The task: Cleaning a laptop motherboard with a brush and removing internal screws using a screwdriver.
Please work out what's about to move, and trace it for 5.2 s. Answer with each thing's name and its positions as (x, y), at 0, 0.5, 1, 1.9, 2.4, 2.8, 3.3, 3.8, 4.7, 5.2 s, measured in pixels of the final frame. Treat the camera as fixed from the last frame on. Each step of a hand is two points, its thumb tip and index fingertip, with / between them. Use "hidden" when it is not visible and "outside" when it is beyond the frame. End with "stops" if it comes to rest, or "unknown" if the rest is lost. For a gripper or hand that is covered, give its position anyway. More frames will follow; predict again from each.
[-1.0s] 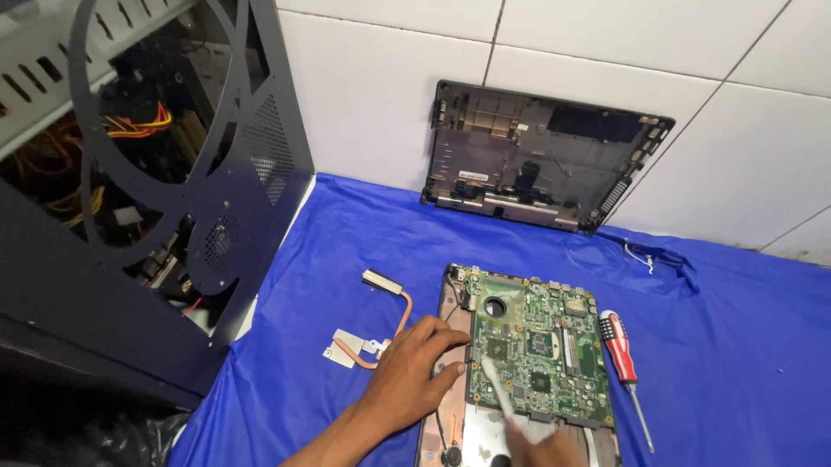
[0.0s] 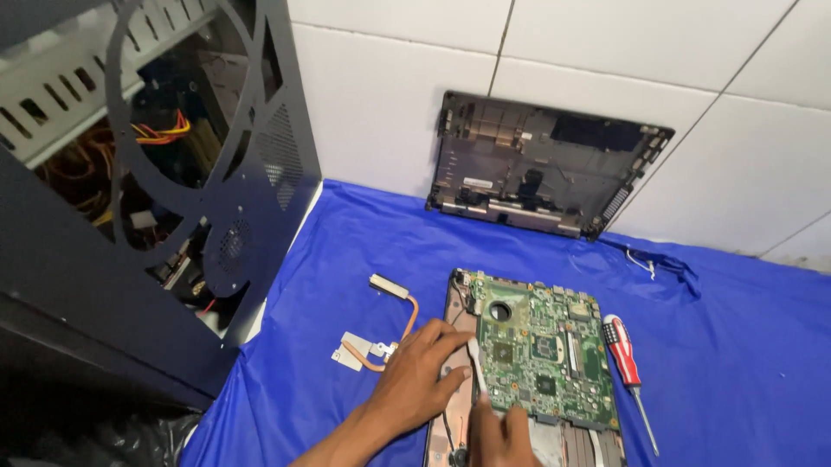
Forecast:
white and pink toothbrush: (482, 383) (492, 401) (561, 377) (579, 412) (576, 348) (555, 336) (603, 327) (606, 337) (618, 338) (610, 353)
open laptop with exposed green motherboard: (530, 387) (530, 387) (530, 387) (529, 386) (523, 347) stops
left hand: (466, 368)/(472, 337) (468, 368)/(474, 337) (467, 369)/(473, 340) (455, 352)/(454, 314) (460, 325)/(449, 295) (508, 380)/(493, 322) stops
right hand: (478, 411)/(480, 426) (473, 443)/(486, 437) (608, 402)/(576, 381) (588, 419)/(601, 374) (590, 367)/(598, 360) (571, 335)/(580, 339) (625, 332)/(637, 334) (627, 340)/(640, 344) (637, 326)/(657, 337) (627, 345)/(643, 353)

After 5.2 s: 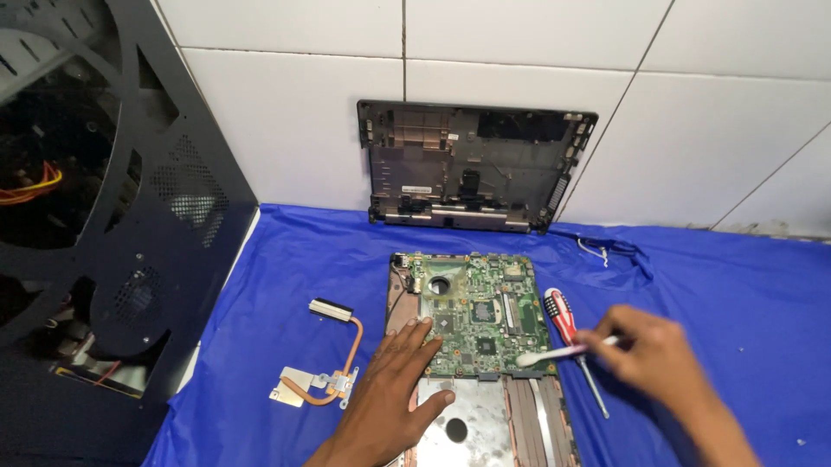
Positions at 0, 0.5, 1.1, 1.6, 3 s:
white and pink toothbrush: (566, 352) (552, 362) (534, 363) (550, 346) (573, 338)
right hand: (581, 342)/(599, 347) (566, 350)/(595, 360) (548, 363)/(568, 363) (565, 342)/(587, 346) (601, 317)/(617, 335)

